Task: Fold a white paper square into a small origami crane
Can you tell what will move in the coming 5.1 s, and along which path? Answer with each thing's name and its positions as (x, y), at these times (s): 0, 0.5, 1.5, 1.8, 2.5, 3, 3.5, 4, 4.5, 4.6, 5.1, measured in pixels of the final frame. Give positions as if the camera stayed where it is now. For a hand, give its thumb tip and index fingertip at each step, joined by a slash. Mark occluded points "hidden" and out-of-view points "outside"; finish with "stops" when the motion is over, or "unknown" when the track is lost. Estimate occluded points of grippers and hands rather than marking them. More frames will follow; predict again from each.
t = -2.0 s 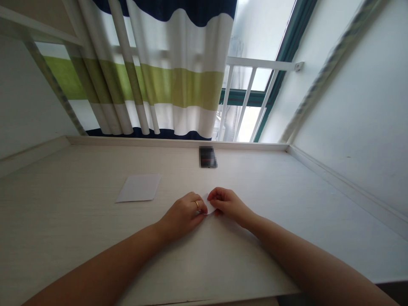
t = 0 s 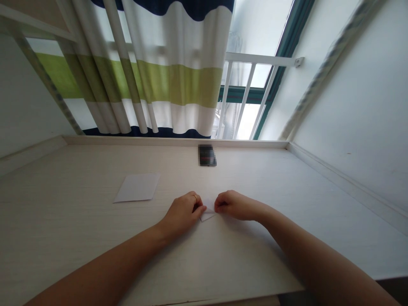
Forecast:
right hand: (220, 208)/(215, 214) (221, 209)/(216, 214) (217, 210)/(216, 213) (218, 211)/(216, 213) (218, 212)/(216, 207) (218, 212)/(217, 210) (218, 211)/(210, 208) (218, 216)/(198, 216) (228, 218)/(222, 222) (230, 218)/(226, 225) (224, 218)/(234, 227)

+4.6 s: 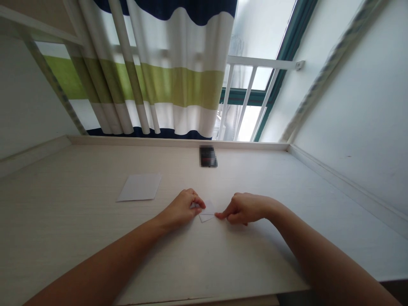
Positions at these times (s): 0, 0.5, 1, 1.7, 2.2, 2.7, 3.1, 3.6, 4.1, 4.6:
folded white origami paper: (207, 211) (208, 209) (207, 210) (206, 215) (207, 219) (205, 218) stops
left hand: (202, 208)/(205, 209) (209, 210)/(203, 208) (203, 209)/(202, 207) (203, 204)/(209, 208) (203, 207)/(207, 210) (203, 220)/(209, 214) (199, 224)/(209, 216) (199, 223)/(210, 218) (198, 224)/(208, 219) (199, 223)/(207, 222)
right hand: (230, 218)/(227, 225) (225, 218)/(234, 228) (224, 218)/(231, 228) (219, 217)/(206, 210) (217, 225)/(210, 216) (215, 224)/(210, 223) (213, 216)/(210, 220) (215, 215)/(212, 219) (212, 211)/(211, 215) (210, 210)/(211, 214)

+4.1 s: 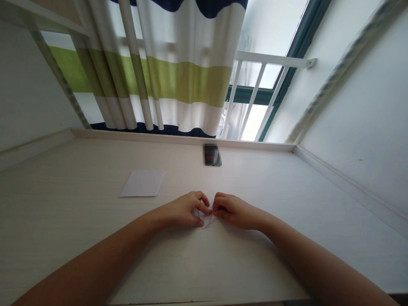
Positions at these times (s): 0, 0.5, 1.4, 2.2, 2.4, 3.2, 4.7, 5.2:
left hand: (202, 224)/(213, 219) (203, 224)/(211, 223) (210, 222)/(211, 219) (213, 226)/(211, 221) stops

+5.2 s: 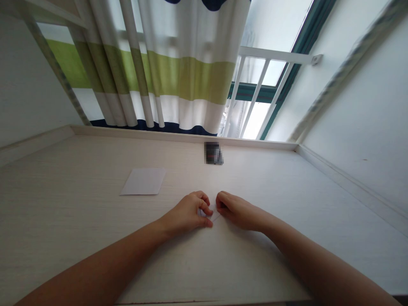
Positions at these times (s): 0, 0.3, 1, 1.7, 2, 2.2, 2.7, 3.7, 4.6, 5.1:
left hand: (214, 225)/(214, 219) (214, 224)/(213, 219) (216, 216)/(212, 218) (216, 217)/(211, 218) (216, 217)/(211, 219) (215, 217)/(212, 217) (213, 216)/(210, 211) (215, 221)/(209, 218) (210, 222)/(208, 223) (214, 226)/(209, 222)
right hand: (221, 208)/(220, 211) (220, 208)/(221, 211) (218, 211)/(219, 212) (219, 209)/(218, 210) (220, 210)/(219, 211) (220, 209)/(216, 209) (213, 207)/(213, 209) (212, 209)/(213, 213) stops

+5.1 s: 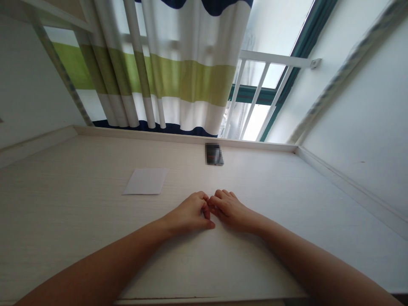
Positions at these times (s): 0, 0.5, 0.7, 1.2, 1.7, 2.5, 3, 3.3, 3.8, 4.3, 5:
left hand: (214, 225)/(210, 221) (208, 227)/(210, 220) (206, 230)/(210, 220) (210, 216)/(209, 219) (208, 219)/(210, 221) (207, 223)/(211, 220) (213, 221)/(211, 221) (212, 225)/(212, 219) stops
right hand: (211, 208)/(210, 211) (211, 207)/(211, 212) (212, 207)/(212, 210) (215, 211)/(217, 211) (214, 220)/(216, 218) (214, 218)/(215, 218) (215, 218)/(215, 218) (214, 218)/(216, 218) (217, 213)/(216, 214) (216, 212)/(217, 210) (220, 211)/(219, 204)

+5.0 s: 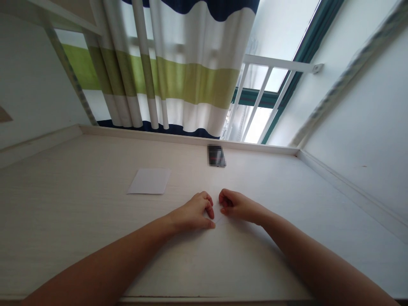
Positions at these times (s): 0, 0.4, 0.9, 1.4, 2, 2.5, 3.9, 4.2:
folded white origami paper: (215, 217) (214, 216) (213, 213) (217, 211) (222, 210) (218, 221) (214, 225) (216, 227)
left hand: (215, 226)/(215, 221) (215, 226)/(214, 218) (216, 226)/(217, 204) (221, 222)/(224, 205) (223, 203)/(220, 201) (216, 216)/(214, 214) (212, 215)/(208, 222) (208, 221)/(206, 226)
right hand: (223, 212)/(222, 206) (217, 219)/(221, 207) (220, 217)/(217, 204) (222, 217)/(222, 206) (221, 202)/(224, 205) (226, 213)/(220, 217) (227, 219)/(226, 226) (230, 223)/(232, 231)

